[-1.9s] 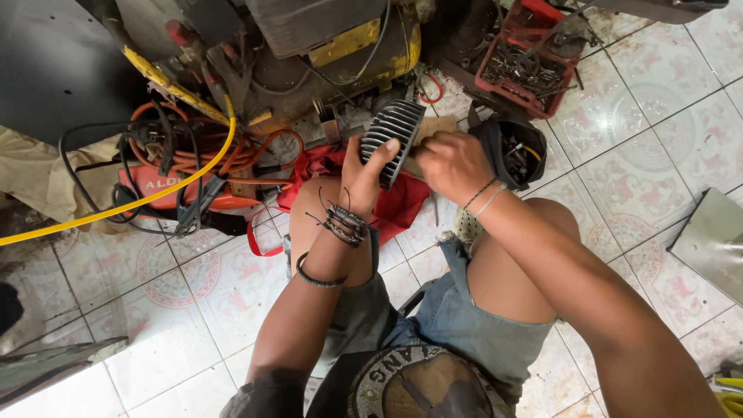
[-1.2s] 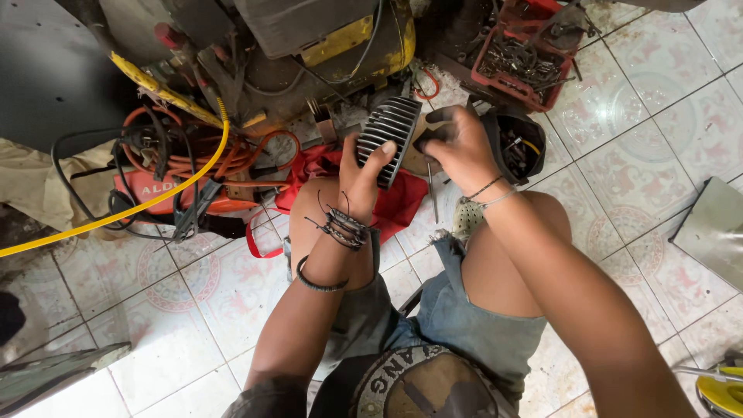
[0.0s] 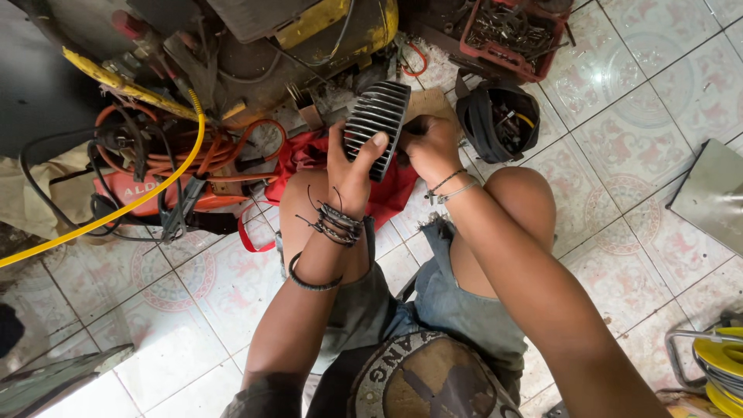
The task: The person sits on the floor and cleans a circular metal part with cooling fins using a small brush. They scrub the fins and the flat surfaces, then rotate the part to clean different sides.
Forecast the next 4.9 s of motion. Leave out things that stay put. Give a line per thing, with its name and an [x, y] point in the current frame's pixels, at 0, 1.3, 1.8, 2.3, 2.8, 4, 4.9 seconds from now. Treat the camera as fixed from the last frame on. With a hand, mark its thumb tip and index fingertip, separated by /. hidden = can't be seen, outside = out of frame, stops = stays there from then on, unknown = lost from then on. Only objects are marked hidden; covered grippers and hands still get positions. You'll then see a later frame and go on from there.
right hand: [396, 137]/[392, 134] [397, 130]/[393, 131] [403, 135]/[401, 127] [398, 132]/[399, 126] [399, 124]/[401, 123] [396, 121]/[393, 121] [398, 125]/[404, 117]

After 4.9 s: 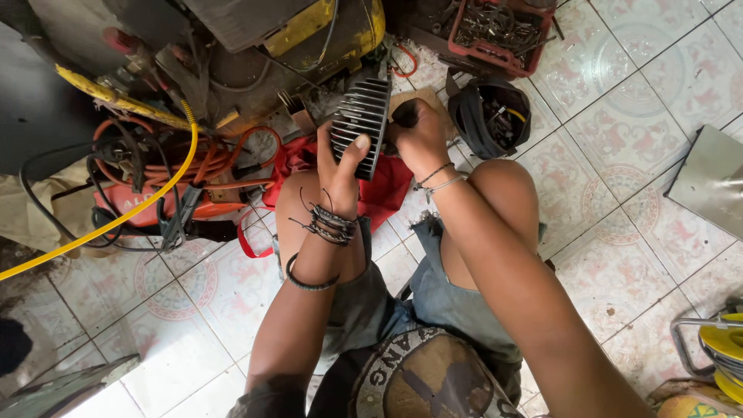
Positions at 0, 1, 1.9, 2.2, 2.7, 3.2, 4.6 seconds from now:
left hand: [362, 134]/[340, 116] [363, 132]/[346, 117] [350, 143]/[340, 123] [345, 135]/[338, 118] [359, 138]/[345, 119] [372, 143]/[343, 121] [352, 138]/[338, 117]
right hand: [386, 125]/[392, 116] [383, 126]/[382, 128] [406, 117]/[409, 112] [392, 126]/[393, 120] [388, 128]/[389, 125] [390, 124]/[386, 132] [378, 130]/[378, 127]

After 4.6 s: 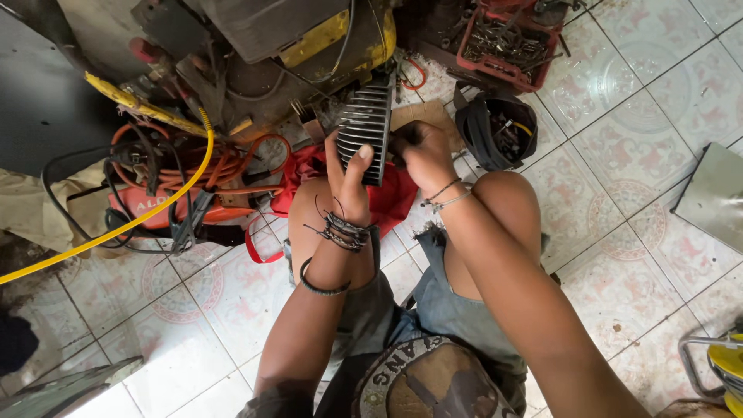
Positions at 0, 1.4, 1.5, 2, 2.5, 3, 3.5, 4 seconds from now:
small dark scrubbing pad: [404, 135] [402, 141] [398, 143] [394, 143] [395, 144] [404, 140] [403, 139] [415, 121]
left hand: [365, 146]/[351, 126] [367, 138]/[348, 129] [362, 139]/[346, 129] [355, 142]/[345, 129] [349, 143]/[338, 131] [362, 136]/[346, 124] [365, 133]/[352, 126] [361, 143]/[334, 139]
right hand: [389, 139]/[388, 137] [391, 147]/[386, 145] [386, 148]/[383, 149] [384, 148]/[383, 146] [381, 148]/[386, 146] [388, 143]/[392, 145] [394, 145]/[392, 143] [405, 118]/[412, 123]

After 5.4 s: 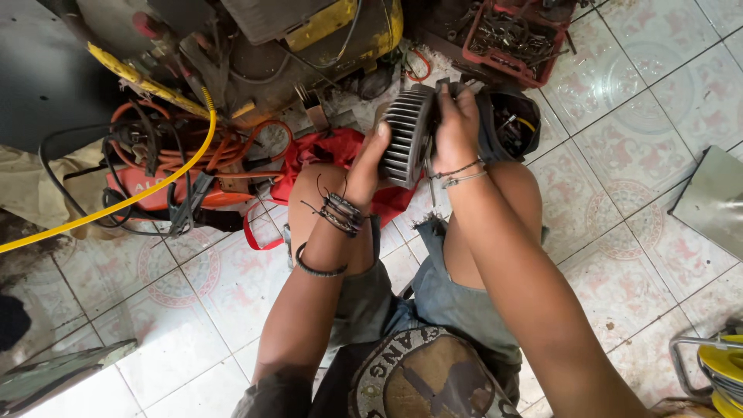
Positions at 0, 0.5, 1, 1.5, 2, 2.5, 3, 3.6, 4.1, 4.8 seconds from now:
round finned metal cylinder head: [407, 135] [403, 134] [383, 124] [383, 127] [384, 129] [381, 129] [379, 128] [380, 125] [384, 129] [367, 119]
small dark scrubbing pad: [448, 91] [453, 98] [424, 119] [423, 109] [430, 101] [430, 95] [434, 94] [423, 106] [445, 75] hidden
left hand: [394, 110]/[393, 111] [397, 129]/[389, 109] [385, 126]/[368, 95] [404, 123]/[371, 97] [392, 122]/[366, 103] [394, 118]/[367, 101] [367, 108]/[366, 98] [368, 104]/[371, 99] [332, 95]/[374, 102] [319, 112]/[357, 103]
right hand: [442, 82]/[438, 89] [445, 93]/[440, 97] [414, 125]/[415, 123] [416, 117]/[419, 111] [418, 106]/[424, 101] [417, 100]/[425, 94] [425, 95]/[435, 92] [408, 118]/[418, 114] [444, 81]/[443, 80] [394, 127]/[401, 124]

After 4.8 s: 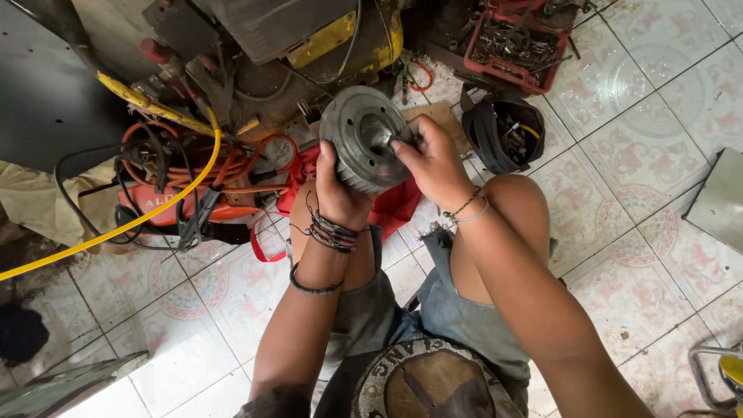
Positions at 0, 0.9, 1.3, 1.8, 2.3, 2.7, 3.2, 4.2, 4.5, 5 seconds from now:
round finned metal cylinder head: [367, 138] [386, 157] [389, 164] [384, 167] [386, 167] [383, 163] [383, 168] [396, 169] [392, 153] [389, 160]
left hand: [319, 134]/[356, 122] [355, 144]/[382, 141] [356, 156]/[383, 153] [349, 150]/[380, 148] [348, 148]/[379, 145] [336, 140]/[373, 137] [334, 144]/[371, 140] [350, 114]/[403, 135] [357, 143]/[364, 123] [356, 136]/[374, 123]
right hand: [394, 145]/[400, 142] [400, 158]/[412, 106] [401, 166]/[400, 119] [402, 171]/[402, 123] [402, 169]/[405, 124] [390, 162]/[411, 126] [379, 168]/[410, 127] [399, 167]/[422, 127] [394, 144]/[425, 123] [389, 156]/[412, 107]

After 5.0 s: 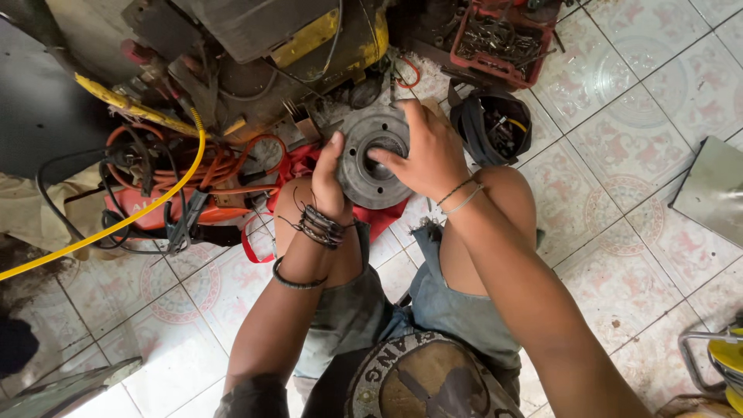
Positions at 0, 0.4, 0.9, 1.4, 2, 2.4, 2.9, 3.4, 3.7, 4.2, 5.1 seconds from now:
round finned metal cylinder head: [375, 157] [388, 176] [384, 175] [375, 157] [393, 173] [385, 173] [378, 169] [380, 165] [379, 156] [375, 153] [372, 146]
left hand: [341, 135]/[359, 121] [369, 147]/[379, 140] [349, 140]/[358, 145] [344, 140]/[359, 126] [375, 133]/[389, 154] [367, 130]/[382, 144] [342, 128]/[371, 132] [351, 135]/[336, 137] [348, 135]/[344, 129] [354, 135]/[349, 131] [330, 131]/[337, 123]
right hand: [375, 153]/[396, 103] [387, 172]/[406, 132] [387, 175]/[400, 133] [375, 158]/[395, 102] [400, 170]/[411, 141] [390, 172]/[401, 138] [380, 158]/[409, 135] [384, 159]/[414, 135] [377, 167]/[398, 117] [376, 160]/[396, 116] [375, 133]/[401, 102]

